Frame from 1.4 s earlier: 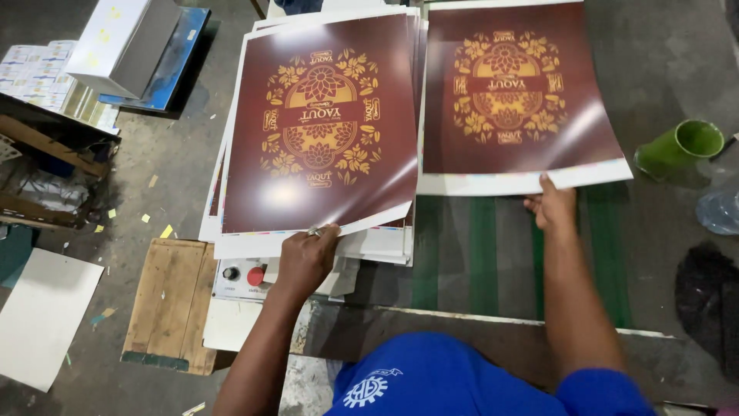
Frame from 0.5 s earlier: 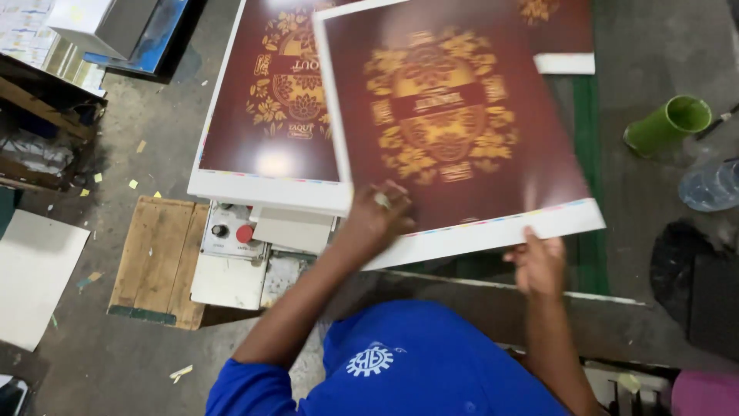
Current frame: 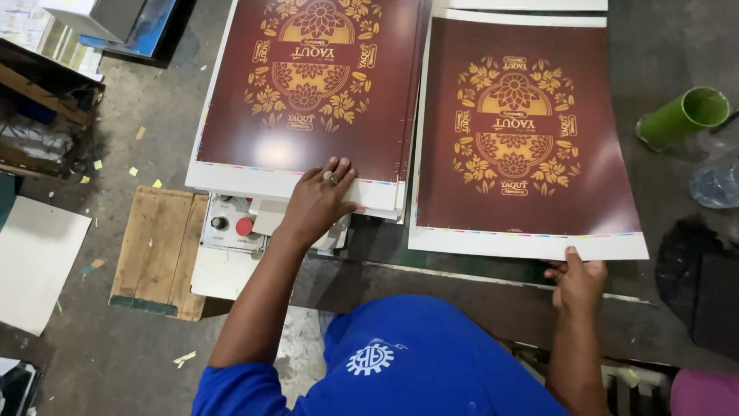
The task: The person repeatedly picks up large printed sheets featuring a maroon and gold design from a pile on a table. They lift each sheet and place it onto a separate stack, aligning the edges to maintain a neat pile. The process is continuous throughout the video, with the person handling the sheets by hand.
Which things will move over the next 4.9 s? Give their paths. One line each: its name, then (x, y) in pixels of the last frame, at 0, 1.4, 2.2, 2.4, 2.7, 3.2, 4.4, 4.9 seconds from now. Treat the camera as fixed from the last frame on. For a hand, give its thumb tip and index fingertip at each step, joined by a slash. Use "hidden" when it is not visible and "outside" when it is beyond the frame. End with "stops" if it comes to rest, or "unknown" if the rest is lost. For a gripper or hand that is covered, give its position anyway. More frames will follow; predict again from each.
maroon and gold printed sheet: (516, 127) outside outside outside hidden hidden hidden hidden
maroon and gold printed sheet: (314, 60) (345, 52) (506, 90) (506, 98) (505, 90) (505, 46) outside hidden
maroon and gold printed sheet: hidden (307, 67) (307, 67) (307, 67) (307, 64) (305, 40) (420, 27) (511, 66)
left hand: (360, 208)/(350, 169) (406, 212)/(415, 191) (367, 211)/(358, 180) (361, 210)/(358, 186) (343, 186)/(345, 174) (354, 196)/(348, 189) (426, 196)/(422, 169) (340, 199)/(332, 160)
right hand: (570, 247)/(573, 240) (451, 208)/(447, 175) (581, 211)/(580, 204) (582, 215)/(579, 208) (575, 202)/(575, 196) (579, 159)/(585, 150) (497, 172)/(499, 161) (591, 186)/(595, 178)

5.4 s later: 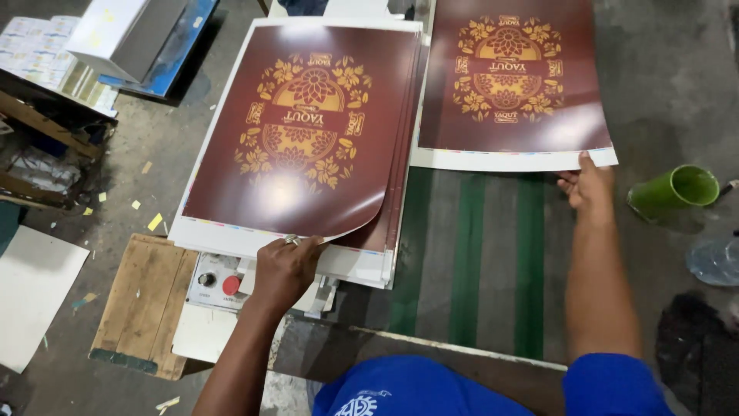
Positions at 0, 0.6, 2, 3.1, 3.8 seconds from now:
maroon and gold printed sheet: (508, 72) (505, 42) hidden hidden hidden
maroon and gold printed sheet: (304, 122) (267, 149) (531, 89) hidden hidden
maroon and gold printed sheet: hidden (371, 204) (337, 132) (533, 171) (528, 112)
left hand: (320, 246)/(319, 239) (299, 219)/(298, 222) (327, 257)/(332, 249) (349, 271)/(336, 224) (332, 271)/(335, 241)
right hand: (584, 153)/(582, 152) (481, 238)/(477, 220) (590, 179)/(587, 177) (595, 307)/(596, 301) (567, 215)/(563, 210)

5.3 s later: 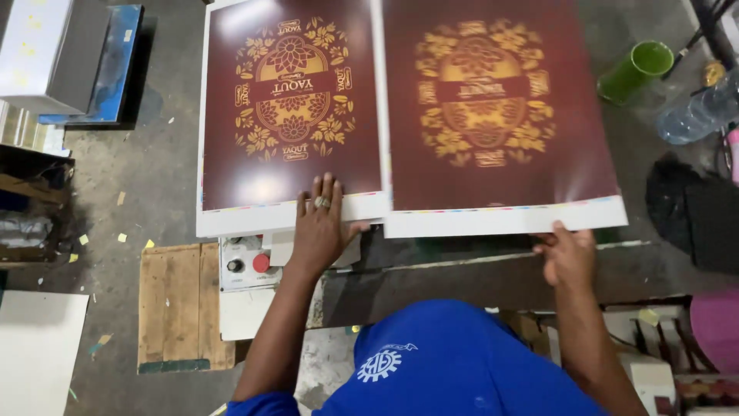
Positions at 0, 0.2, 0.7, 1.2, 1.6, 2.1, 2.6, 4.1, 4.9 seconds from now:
maroon and gold printed sheet: (487, 94) (507, 102) (485, 33) outside outside hidden hidden hidden hidden
maroon and gold printed sheet: (293, 92) (293, 92) (308, 95) (321, 90) (384, 122) (524, 101) (491, 66) hidden hidden
maroon and gold printed sheet: hidden hidden hidden hidden (276, 135) (276, 135) (337, 96) (531, 128) (523, 49)
maroon and gold printed sheet: hidden hidden hidden hidden hidden hidden hidden (334, 95) (395, 127)
left hand: (364, 222)/(335, 182) (356, 227)/(334, 189) (350, 211)/(348, 200) (338, 188)/(335, 184) (473, 239)/(468, 223) (373, 229)/(346, 194) (356, 213)/(353, 214) (364, 222)/(355, 198) (436, 242)/(435, 230)
right hand: (557, 223)/(563, 211) (580, 209)/(579, 199) (544, 114)/(539, 110) (505, 188)/(496, 176) (478, 214)/(470, 209) (615, 211)/(618, 202) (563, 149)/(564, 143) (599, 226)/(603, 218) (488, 230)/(479, 218)

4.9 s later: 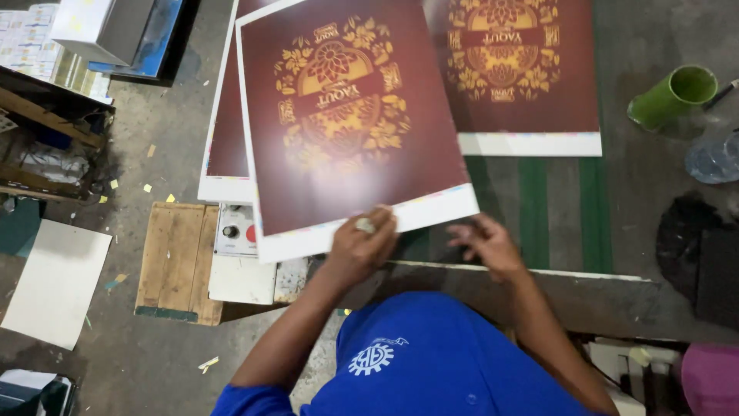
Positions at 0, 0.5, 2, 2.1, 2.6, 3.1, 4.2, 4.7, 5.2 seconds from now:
maroon and gold printed sheet: (343, 102) (463, 128) (555, 89) (555, 89) hidden hidden hidden hidden hidden
maroon and gold printed sheet: (227, 116) (227, 116) (389, 157) (406, 167) (517, 298) (520, 305) (509, 244) stops
maroon and gold printed sheet: hidden hidden (257, 98) (257, 98) (257, 98) (257, 98) (308, 126) (304, 116) (382, 164)
left hand: (394, 229)/(394, 217) (364, 201)/(353, 181) (451, 295)/(452, 278) (456, 303)/(460, 285) (371, 242)/(340, 197) (342, 237)/(330, 204) (310, 215)/(311, 220) (296, 208)/(288, 199) (413, 304)/(418, 298)
right hand: (464, 230)/(460, 218) (555, 243)/(558, 234) (461, 276)/(455, 261) (480, 271)/(475, 259) (590, 355)/(603, 339) (592, 352)/(599, 339) (500, 311)/(497, 287) (460, 296)/(453, 273) (437, 267)/(424, 249)

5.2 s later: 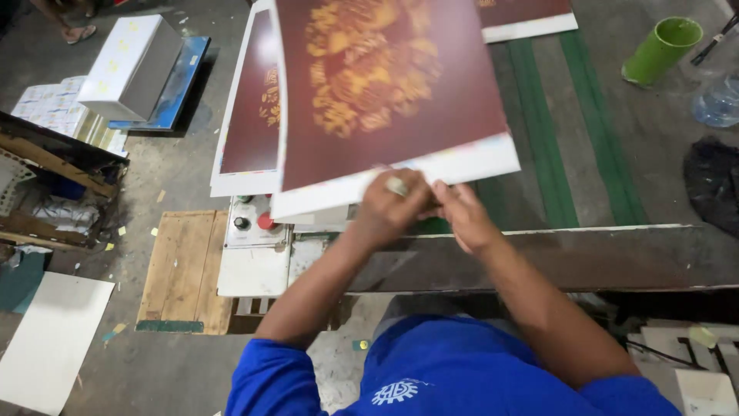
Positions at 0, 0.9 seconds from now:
maroon and gold printed sheet: (375, 67) (504, 88)
maroon and gold printed sheet: (256, 104) (309, 69)
left hand: (421, 198)/(424, 183) (316, 177)/(316, 177)
right hand: (441, 186)/(426, 177) (580, 179)/(586, 165)

